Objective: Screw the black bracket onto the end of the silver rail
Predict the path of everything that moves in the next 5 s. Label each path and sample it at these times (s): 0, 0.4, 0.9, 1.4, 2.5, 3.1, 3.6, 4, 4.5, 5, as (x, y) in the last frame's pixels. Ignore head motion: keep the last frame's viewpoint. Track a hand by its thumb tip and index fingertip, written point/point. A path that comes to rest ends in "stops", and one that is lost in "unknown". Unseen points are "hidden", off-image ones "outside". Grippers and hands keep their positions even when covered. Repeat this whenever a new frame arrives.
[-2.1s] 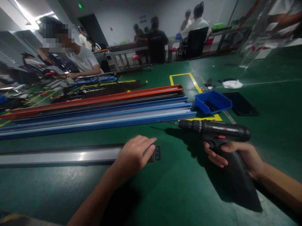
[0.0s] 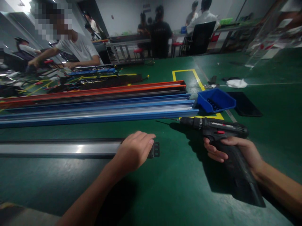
black cordless drill: (223, 134) (224, 136) (228, 143) (234, 132) (223, 142) (224, 142) (224, 142) (222, 143) stops
left hand: (151, 142)/(155, 138) (149, 139)/(153, 139) (150, 139)/(153, 139) (153, 136)/(152, 139) (156, 131)/(153, 138) stops
right hand: (222, 142)/(208, 142) (221, 143)/(208, 146) (228, 150)/(212, 153) (231, 139)/(216, 141) (226, 151)/(209, 153) (225, 151)/(209, 152) (226, 151)/(210, 152) (225, 153)/(209, 154) stops

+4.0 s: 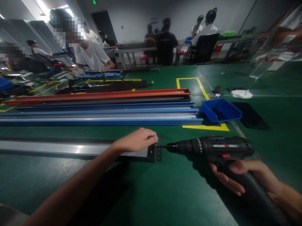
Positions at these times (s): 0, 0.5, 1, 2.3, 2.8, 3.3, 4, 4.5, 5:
black cordless drill: (228, 157) (227, 158) (228, 158) (230, 155) (231, 155) (230, 154) (228, 154) (229, 154) (235, 155)
left hand: (158, 139)/(155, 146) (159, 139)/(155, 146) (159, 138)/(155, 146) (160, 138)/(157, 142) (161, 138)/(157, 142) (160, 138)/(159, 140) (160, 138)/(158, 143) (159, 137)/(159, 140) (160, 137)/(165, 140)
right hand: (232, 168)/(214, 168) (232, 170)/(213, 171) (231, 169)/(213, 171) (234, 165)/(215, 165) (234, 166)/(215, 166) (233, 164)/(214, 162) (231, 165)/(212, 164) (234, 166)/(214, 164) (239, 166)/(215, 163)

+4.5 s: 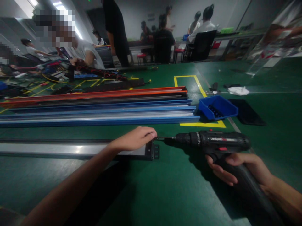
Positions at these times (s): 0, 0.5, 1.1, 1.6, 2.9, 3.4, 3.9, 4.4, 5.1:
black cordless drill: (225, 150) (231, 151) (231, 150) (231, 151) (227, 150) stops
left hand: (157, 135)/(157, 138) (157, 135)/(162, 138) (157, 132)/(157, 136) (156, 131)/(156, 136) (155, 137)/(152, 142) (155, 137)/(152, 143) stops

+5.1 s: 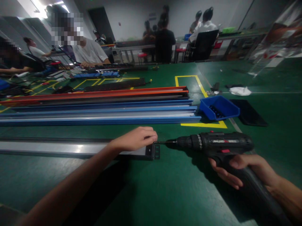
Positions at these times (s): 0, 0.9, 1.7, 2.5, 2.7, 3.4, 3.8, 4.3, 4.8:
left hand: (157, 138)/(152, 144) (157, 138)/(155, 142) (157, 138)/(154, 143) (158, 138)/(157, 143) (157, 137)/(158, 141) (157, 137)/(154, 145) stops
right hand: (233, 164)/(213, 162) (234, 164)/(213, 164) (234, 166)/(213, 165) (230, 163)/(214, 165) (226, 160)/(213, 165) (224, 160)/(215, 167) (223, 160)/(215, 167) (226, 160)/(215, 165) (228, 162)/(213, 165)

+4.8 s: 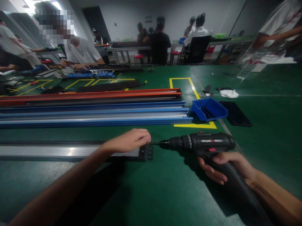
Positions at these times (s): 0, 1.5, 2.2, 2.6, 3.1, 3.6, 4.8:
right hand: (215, 160)/(202, 164) (213, 158)/(203, 164) stops

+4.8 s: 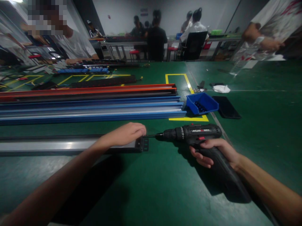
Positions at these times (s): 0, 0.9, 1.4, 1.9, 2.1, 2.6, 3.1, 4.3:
black cordless drill: (204, 140) (204, 140) (205, 140) (204, 140) (204, 140) (200, 140) (203, 140) (211, 139)
left hand: (146, 131)/(143, 138) (145, 131)/(143, 138) (146, 130)/(143, 137) (145, 131)/(142, 138) (145, 131)/(142, 138) (144, 130)/(142, 138) (144, 131)/(143, 138) (144, 128)/(150, 132)
right hand: (202, 145)/(193, 151) (202, 146)/(194, 151) (202, 146)/(193, 151) (201, 146)/(193, 151) (202, 146)/(193, 151) (198, 145)/(190, 150) (202, 149)/(191, 149) (214, 149)/(197, 150)

